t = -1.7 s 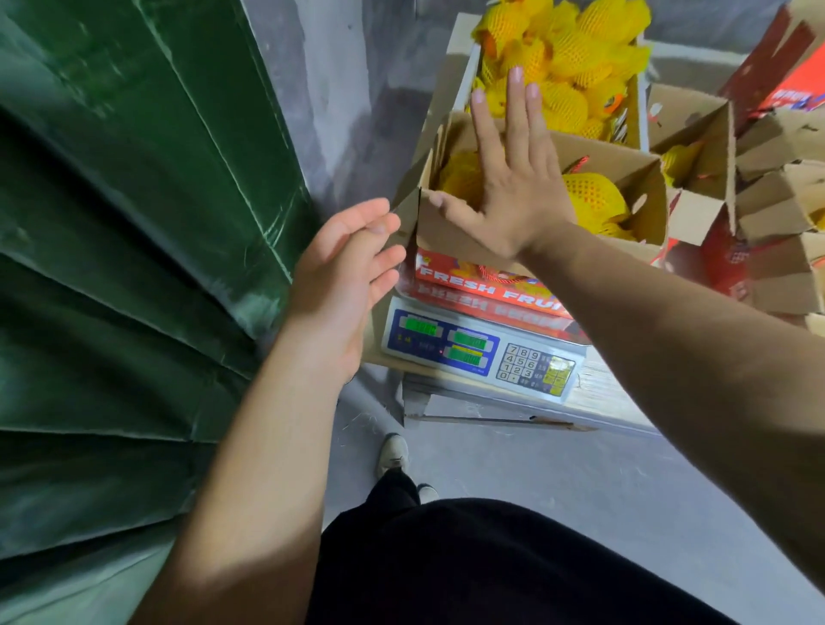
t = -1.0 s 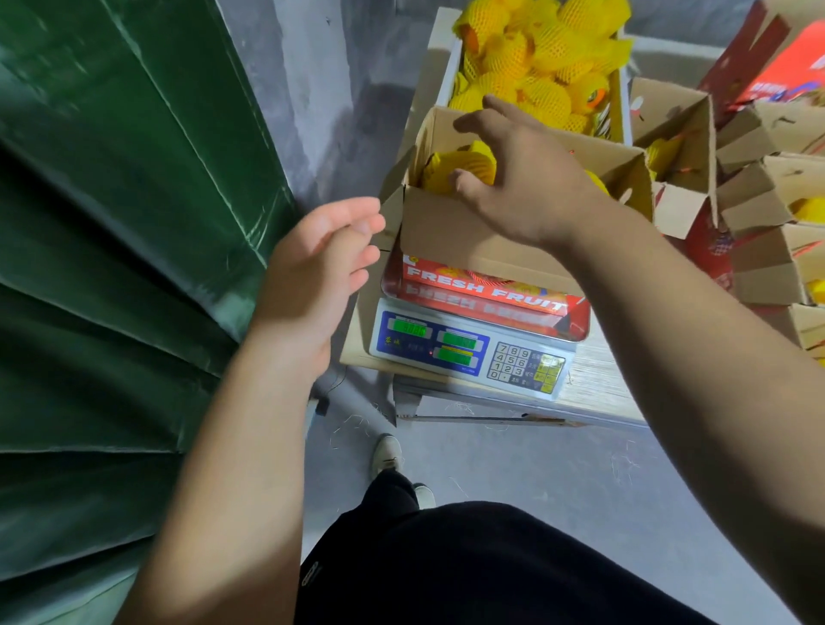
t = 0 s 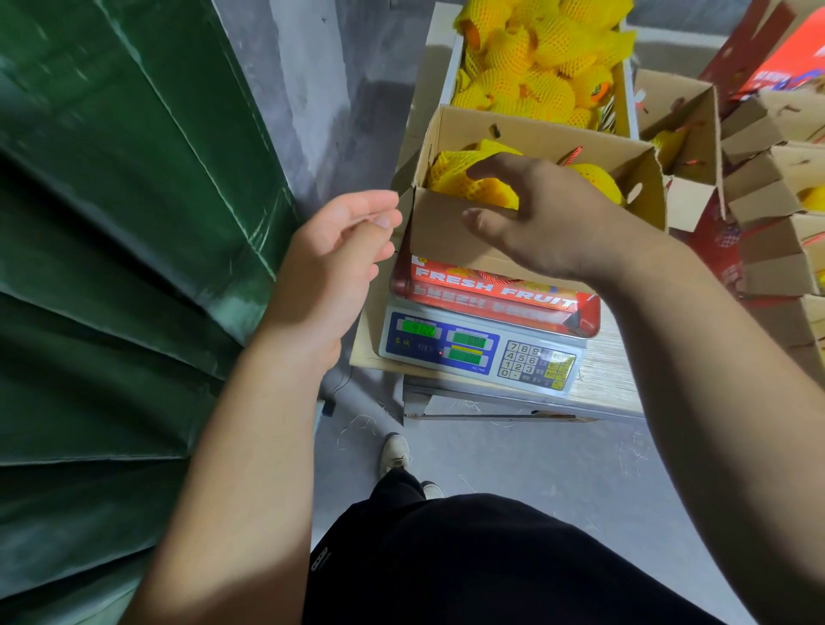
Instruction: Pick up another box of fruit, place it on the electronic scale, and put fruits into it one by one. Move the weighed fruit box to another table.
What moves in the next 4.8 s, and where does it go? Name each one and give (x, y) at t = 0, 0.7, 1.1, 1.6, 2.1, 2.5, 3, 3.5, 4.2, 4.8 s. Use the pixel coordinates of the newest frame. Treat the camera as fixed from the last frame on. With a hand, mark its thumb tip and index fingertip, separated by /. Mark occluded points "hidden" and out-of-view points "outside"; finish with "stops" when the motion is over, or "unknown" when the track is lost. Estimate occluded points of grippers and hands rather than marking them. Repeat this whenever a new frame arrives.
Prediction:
open cardboard fruit box: (535, 206) (535, 206) (524, 201) (531, 210) (794, 213) outside outside outside outside outside
left hand: (387, 219)/(401, 198) (387, 249)/(404, 227) (405, 198)/(412, 164) (434, 174)/(440, 191) (626, 132)/(623, 139) outside outside outside outside outside
right hand: (466, 208)/(471, 164) (493, 229)/(492, 193) (596, 219)/(651, 185) (648, 269)/(629, 259) outside outside outside outside outside outside

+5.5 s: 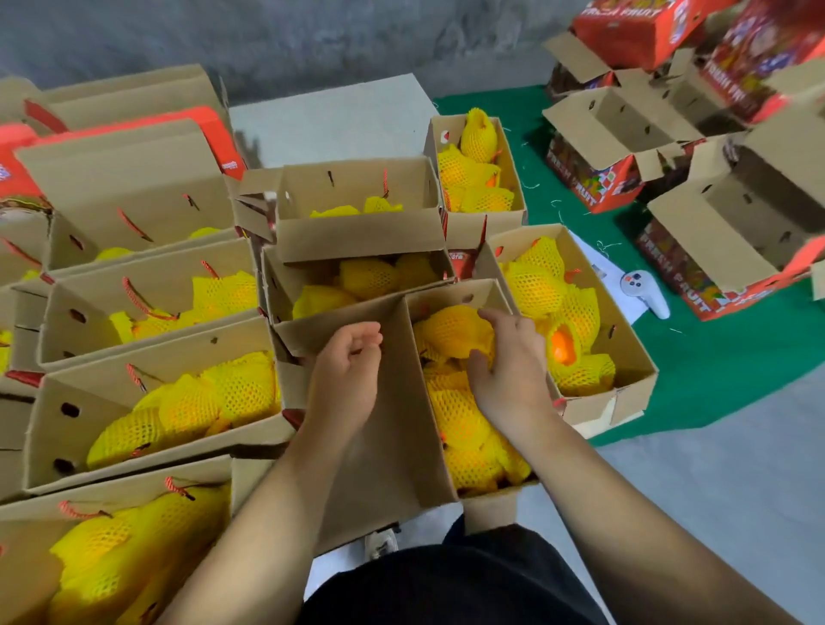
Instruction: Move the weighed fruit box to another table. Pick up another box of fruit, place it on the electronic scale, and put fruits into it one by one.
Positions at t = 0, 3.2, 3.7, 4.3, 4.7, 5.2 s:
open cardboard fruit box: (358, 209) (388, 194) (375, 234) (378, 235) (381, 216) outside
left hand: (370, 343)/(379, 324) (257, 212)/(255, 249) (274, 259)/(239, 266) (256, 253)/(255, 239) (210, 227)/(223, 205) outside
right hand: (474, 350)/(480, 310) (515, 103)/(500, 97) (450, 144)/(446, 135) (471, 131)/(470, 83) (501, 109)/(478, 106) outside

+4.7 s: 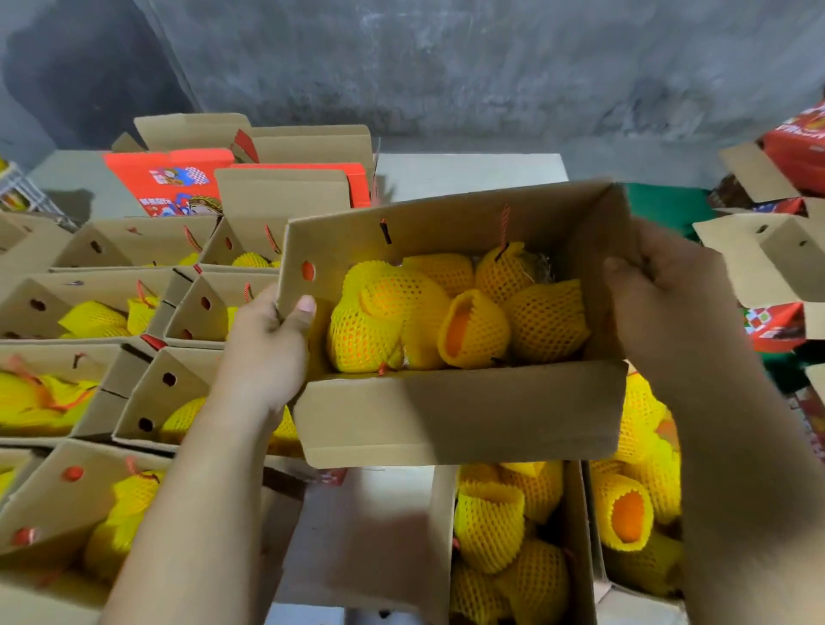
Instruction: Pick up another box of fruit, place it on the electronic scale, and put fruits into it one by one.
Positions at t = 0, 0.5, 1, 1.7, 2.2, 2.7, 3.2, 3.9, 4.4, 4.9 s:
open cardboard fruit box: (458, 322) outside outside outside outside outside stops
left hand: (307, 291)/(322, 279) outside outside outside outside outside outside outside outside outside
right hand: (614, 262)/(589, 253) outside outside outside outside outside outside outside outside outside

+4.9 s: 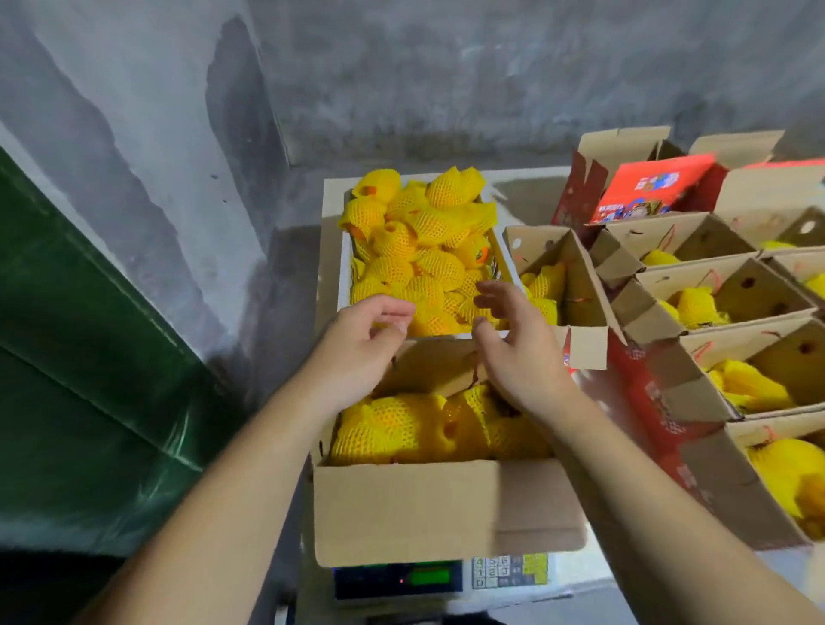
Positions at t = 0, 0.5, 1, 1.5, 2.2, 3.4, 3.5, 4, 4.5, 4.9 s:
fruit in yellow foam net: (436, 227) (436, 227) (435, 243) (430, 250) (476, 213) (511, 389) stops
fruit in yellow foam net: (378, 187) (378, 187) (383, 182) (383, 190) (408, 230) (316, 548) (325, 549) (382, 493) (468, 476) (454, 385)
left hand: (402, 319)/(419, 306) (413, 278)/(424, 267) (398, 189)/(383, 178) (400, 204)/(384, 179) (431, 192)/(411, 191) (284, 573)/(296, 524) (299, 591)/(316, 528) outside/(264, 534) (246, 580)/(240, 544) (300, 567)/(305, 531)
right hand: (477, 320)/(478, 287) (466, 271)/(460, 219) (432, 273)/(439, 234) (430, 271)/(436, 229) (465, 207)/(486, 190) (439, 503)/(465, 432) (366, 606)/(384, 507) (384, 623)/(373, 515) (454, 543)/(461, 476) (424, 431)/(460, 368)

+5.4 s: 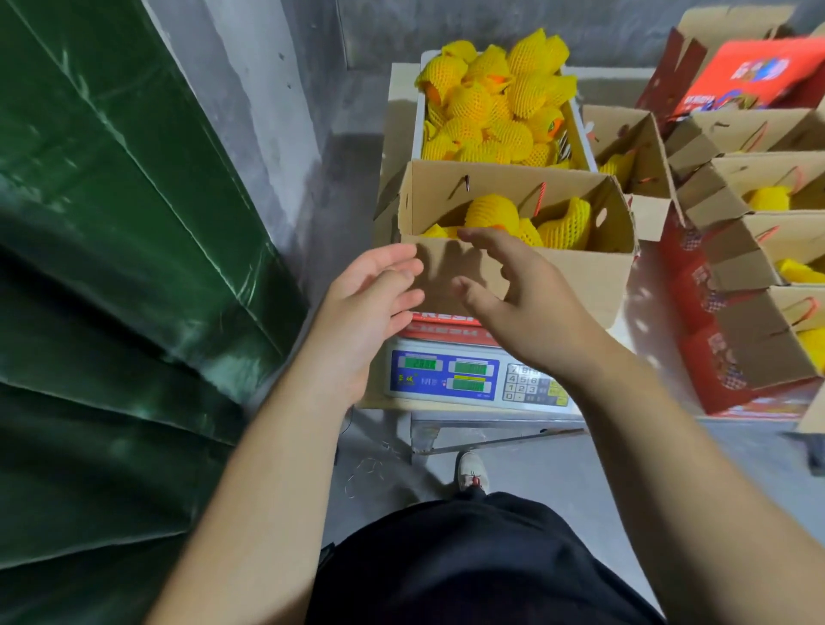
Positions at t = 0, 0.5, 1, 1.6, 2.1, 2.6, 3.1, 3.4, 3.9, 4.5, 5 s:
fruit in yellow foam net: (551, 161) (551, 161) (551, 161) (551, 161) (551, 161) (559, 175) (547, 185) (561, 155) (584, 150) (559, 247) (559, 247)
fruit in yellow foam net: (489, 118) (489, 118) (489, 118) (489, 118) (489, 118) (474, 128) (522, 93) (516, 83) (479, 138) (430, 227) (440, 259)
left hand: (410, 268)/(420, 248) (407, 273)/(418, 253) (406, 264)/(420, 246) (481, 163)/(498, 144) (498, 172)/(482, 147) (487, 188)/(452, 160) (519, 115)/(486, 72) (505, 82)/(466, 67) (478, 128)/(452, 131) (439, 201)/(424, 193) (462, 227)/(439, 209)
right hand: (459, 281)/(461, 234) (465, 277)/(460, 243) (464, 274)/(455, 246) (516, 157)/(505, 133) (552, 171)/(545, 161) (548, 182)/(551, 174) (538, 194)/(541, 171) (550, 126)/(560, 131) (600, 99)/(595, 103) (521, 258)/(562, 239) (499, 273)/(534, 208)

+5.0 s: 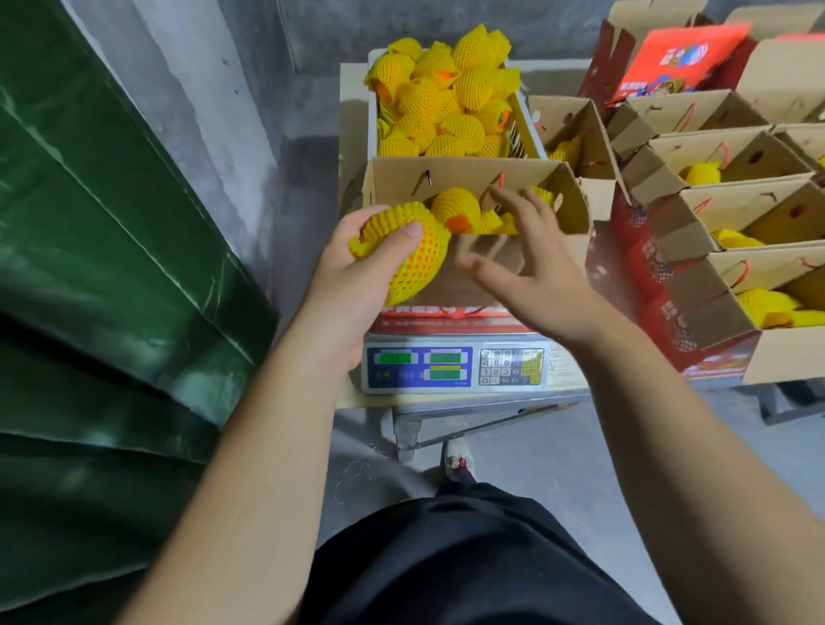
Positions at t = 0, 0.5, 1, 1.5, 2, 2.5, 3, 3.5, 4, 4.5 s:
fruit in yellow foam net: (402, 249) (454, 206) (466, 209) (402, 209) (394, 221) (410, 225) (426, 230) stops
left hand: (421, 216)/(398, 202) (371, 201)/(377, 190) (357, 234)/(357, 198) (353, 234)/(358, 214) (360, 245)/(366, 229) (366, 231)/(374, 213) (391, 165)/(403, 144) (429, 135)/(429, 129) (442, 105)/(431, 69) (442, 112)/(434, 74)
right hand: (461, 259)/(489, 195) (437, 226)/(466, 172) (491, 174)/(500, 179) (377, 216)/(400, 181) (368, 256)/(381, 217) (373, 199)/(372, 159) (402, 136)/(393, 114) (496, 153)/(489, 134) (491, 120)/(500, 59) (485, 130)/(484, 73)

